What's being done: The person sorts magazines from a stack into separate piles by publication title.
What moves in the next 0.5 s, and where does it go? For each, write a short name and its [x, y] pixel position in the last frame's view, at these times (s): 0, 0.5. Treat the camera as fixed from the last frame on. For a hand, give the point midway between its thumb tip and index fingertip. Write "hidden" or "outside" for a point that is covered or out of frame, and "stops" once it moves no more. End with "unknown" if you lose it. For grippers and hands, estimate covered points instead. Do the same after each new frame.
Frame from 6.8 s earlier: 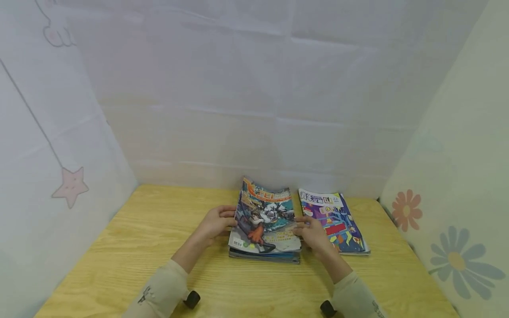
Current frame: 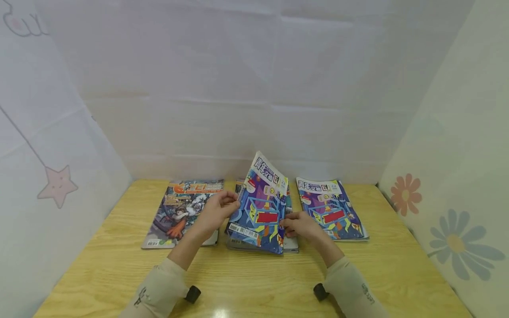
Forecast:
purple illustrated magazine: [260, 205] [277, 192]
left hand: [233, 201] [245, 191]
right hand: [277, 219] [296, 209]

